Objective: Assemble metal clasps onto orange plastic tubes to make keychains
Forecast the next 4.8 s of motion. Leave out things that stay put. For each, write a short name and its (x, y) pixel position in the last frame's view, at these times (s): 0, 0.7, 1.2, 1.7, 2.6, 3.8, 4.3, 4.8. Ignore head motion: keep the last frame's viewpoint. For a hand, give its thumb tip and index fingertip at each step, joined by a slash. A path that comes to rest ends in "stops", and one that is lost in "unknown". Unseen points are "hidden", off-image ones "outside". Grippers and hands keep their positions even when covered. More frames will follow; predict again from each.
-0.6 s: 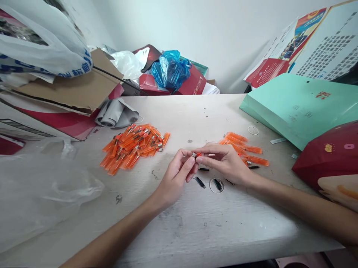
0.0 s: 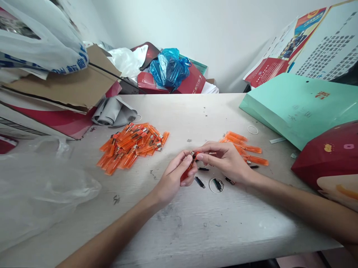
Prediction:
orange plastic tube with metal top: (187, 167) (189, 167) (193, 165) (192, 165) (190, 175) (193, 172) (194, 170) (191, 171)
small red plastic piece: (196, 154) (199, 153) (205, 152) (210, 164) hidden hidden hidden hidden
left hand: (194, 155)/(195, 163) (193, 156)/(195, 162) (200, 161)/(198, 163) (199, 162)/(193, 168) (199, 165)/(199, 170) (205, 169)/(207, 180) (203, 167)/(201, 176) (207, 169)/(199, 175)
right hand: (198, 158)/(192, 155) (198, 156)/(199, 158) (206, 155)/(205, 157) (207, 154)/(220, 159) (205, 166)/(198, 166) (207, 171)/(200, 170) (208, 167)/(202, 168) (208, 170)/(200, 167)

